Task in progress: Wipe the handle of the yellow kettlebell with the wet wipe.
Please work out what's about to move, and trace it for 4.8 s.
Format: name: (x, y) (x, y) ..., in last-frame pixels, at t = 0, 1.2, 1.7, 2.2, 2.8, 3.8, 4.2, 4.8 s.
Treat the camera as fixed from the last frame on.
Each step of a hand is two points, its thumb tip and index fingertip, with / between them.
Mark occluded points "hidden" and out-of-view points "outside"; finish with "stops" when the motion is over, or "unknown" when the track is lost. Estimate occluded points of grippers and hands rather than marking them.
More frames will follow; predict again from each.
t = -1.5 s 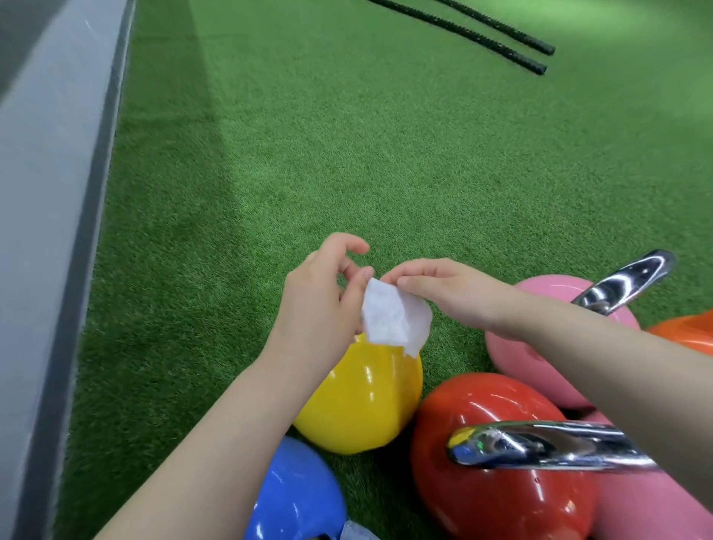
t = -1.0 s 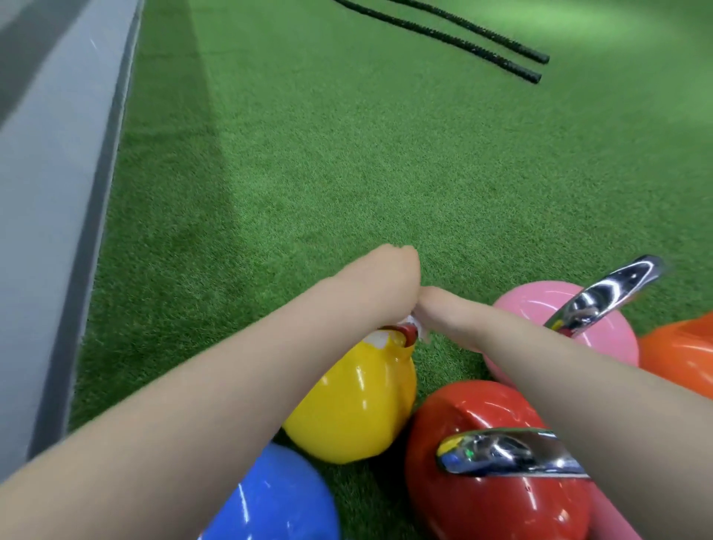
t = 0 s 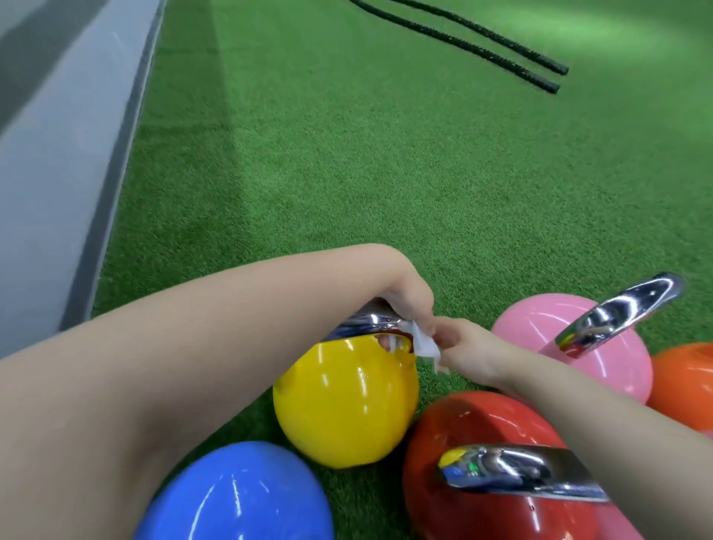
white wet wipe: (423, 344) (330, 332) (282, 348) (285, 375) (281, 349) (366, 315) (285, 345) hidden
left hand: (429, 327)/(402, 341) (341, 278)/(326, 329) (286, 301)/(311, 339) (296, 361)/(283, 342) (288, 390)/(299, 367) (401, 337)/(358, 322) (282, 295)/(302, 326) unknown
right hand: (443, 364)/(409, 354) (369, 320)/(318, 295) (302, 375)/(282, 365) (359, 429)/(348, 387) (359, 430)/(350, 378) (371, 415)/(347, 382) (330, 404)/(308, 355) (293, 415)/(276, 392)

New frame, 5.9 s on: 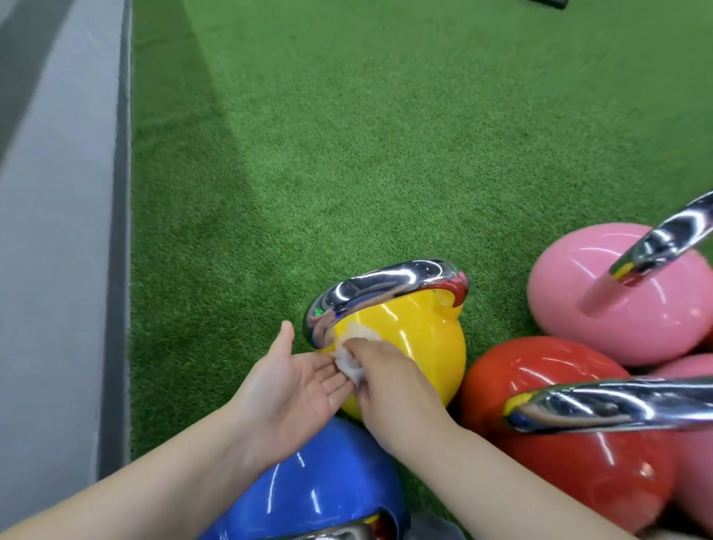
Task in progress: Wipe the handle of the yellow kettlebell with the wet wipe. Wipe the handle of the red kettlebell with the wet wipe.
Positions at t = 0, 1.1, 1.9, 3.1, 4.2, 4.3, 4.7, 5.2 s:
white wet wipe: (352, 354) (668, 408) (650, 458) (688, 413) (575, 385) (582, 384) (620, 378) (510, 403)
left hand: (302, 318)/(361, 353) (666, 342)/(668, 321) (606, 393)/(630, 363) (638, 396)/(607, 374) (590, 400)/(572, 364) (590, 396)/(579, 362) (605, 391)/(601, 378) (544, 396)/(529, 396)
right hand: (365, 368)/(342, 339) outside/(696, 391) outside/(649, 385) outside (698, 473)/(632, 444) (692, 480)/(620, 432) (664, 485)/(601, 416) (592, 476)/(553, 397)

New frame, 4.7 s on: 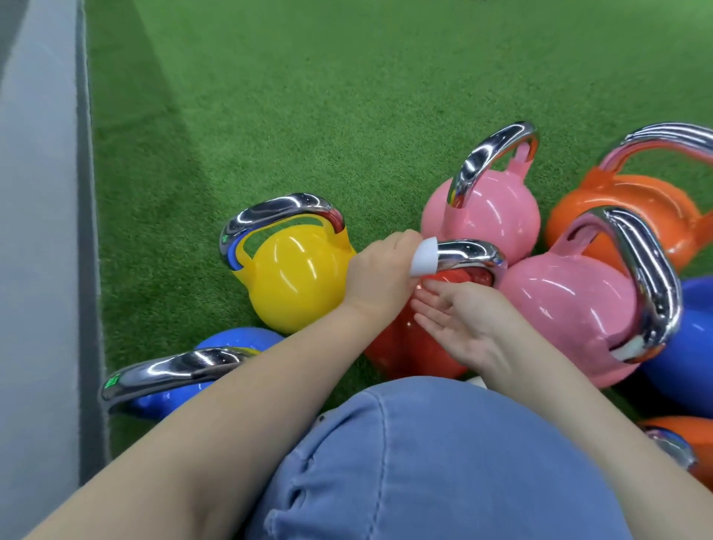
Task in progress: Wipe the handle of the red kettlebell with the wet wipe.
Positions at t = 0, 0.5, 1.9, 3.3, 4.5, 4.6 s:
white wet wipe: (423, 257) (367, 290) (371, 325) (377, 320) (425, 269) (441, 270)
left hand: (419, 269)/(409, 257) (392, 284)/(376, 281) unknown
right hand: (429, 308)/(411, 282) (411, 324)/(398, 285) (385, 342)/(371, 328) (374, 333)/(386, 283) (399, 274)/(387, 274) (412, 263)/(399, 262)

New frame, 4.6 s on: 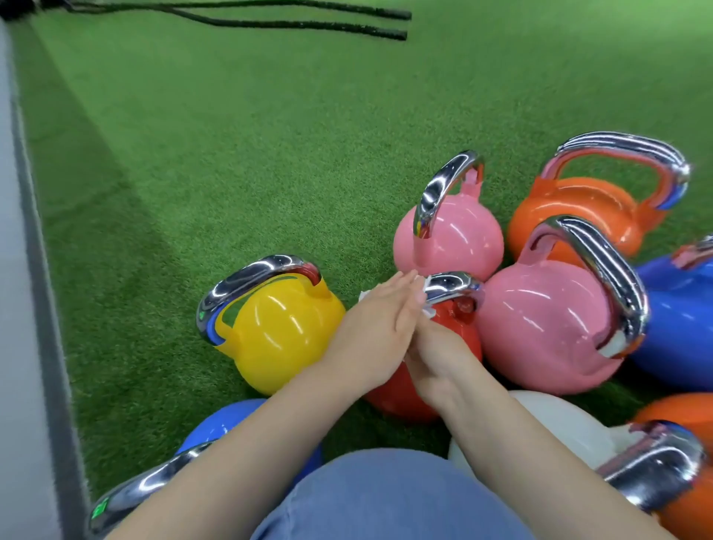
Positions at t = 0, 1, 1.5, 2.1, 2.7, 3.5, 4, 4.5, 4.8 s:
white wet wipe: (423, 307) (483, 280) (465, 284) (464, 304) (454, 290) (458, 313) (459, 315) (464, 315) (471, 310)
left hand: (420, 295)/(427, 270) (493, 284)/(489, 258) (443, 320)/(447, 292) (443, 304)/(450, 278) (442, 293)/(432, 277) (445, 289)/(434, 283) (439, 296)/(434, 284) (440, 297)/(435, 285) (449, 290)/(435, 285)
right hand: (394, 305)/(381, 308) (462, 271)/(448, 279) (476, 277)/(449, 308) (456, 297)/(464, 273) (450, 297)/(462, 280) (438, 313)/(443, 311) (444, 321)/(454, 321) (469, 319)/(474, 313) (464, 320)/(478, 309)

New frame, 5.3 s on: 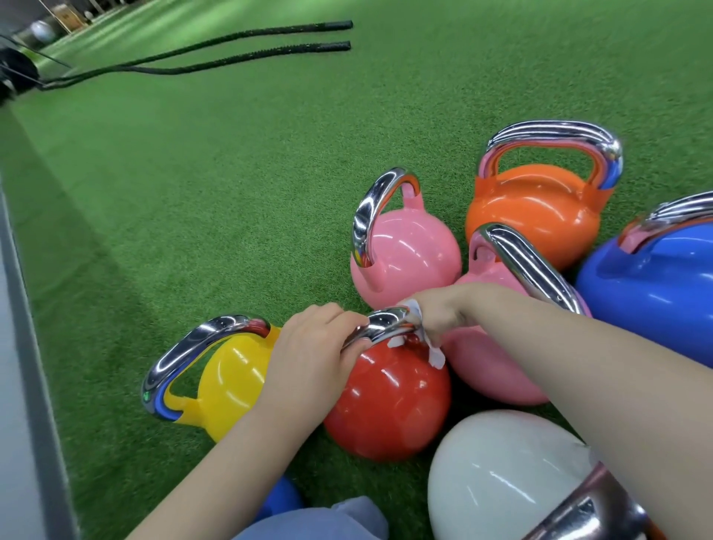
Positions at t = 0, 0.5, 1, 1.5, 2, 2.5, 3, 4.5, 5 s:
white wet wipe: (418, 328) (412, 325) (418, 327) (420, 327) (418, 320) (429, 333) (410, 339) (358, 342) (313, 376)
left hand: (371, 339)/(363, 329) (355, 264)/(373, 296) (401, 257)/(402, 328) (423, 279)/(402, 327) (390, 312)/(396, 318) (433, 328)/(407, 328) (423, 322)/(414, 330) (348, 355)/(365, 301) (309, 386)/(316, 344)
right hand: (441, 350)/(401, 347) (422, 348)/(393, 332) (425, 341)/(415, 333) (432, 335)/(410, 335) (439, 344)/(418, 334) (433, 339)/(433, 334) (429, 330)/(431, 330) (357, 323)/(355, 322) (308, 351)/(302, 341)

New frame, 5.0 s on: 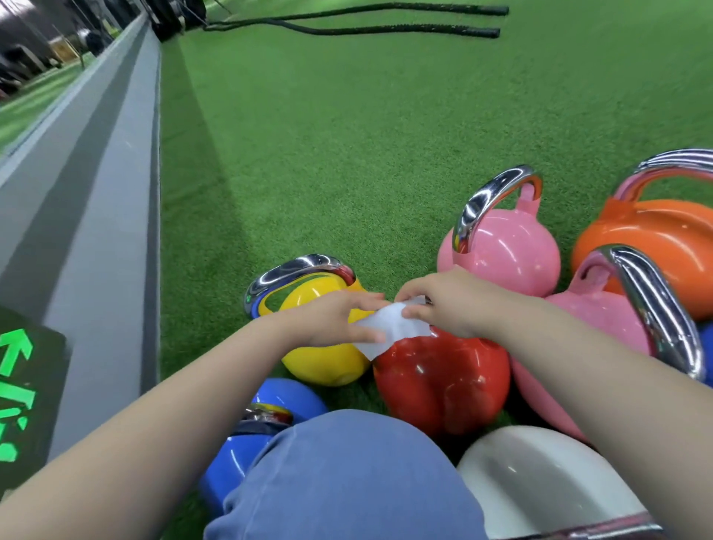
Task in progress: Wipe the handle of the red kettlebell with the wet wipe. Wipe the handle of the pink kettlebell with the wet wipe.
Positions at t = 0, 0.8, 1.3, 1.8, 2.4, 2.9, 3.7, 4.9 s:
white wet wipe: (391, 328) (362, 348) (364, 358) (369, 355) (372, 346) (395, 322) (498, 317) (652, 365)
left hand: (385, 335)/(398, 304) (370, 366)/(368, 351) (377, 369)/(379, 355) (373, 376)/(392, 347) (355, 307)/(399, 330) (402, 293)/(413, 318) (481, 315)/(510, 302) (642, 331)/(659, 347)
right hand: (396, 304)/(390, 295) (411, 292)/(423, 306) (412, 367)/(407, 356) (404, 365)/(381, 343) (382, 376)/(358, 351) (423, 355)/(399, 321) (532, 357)/(506, 321) (685, 362)/(682, 344)

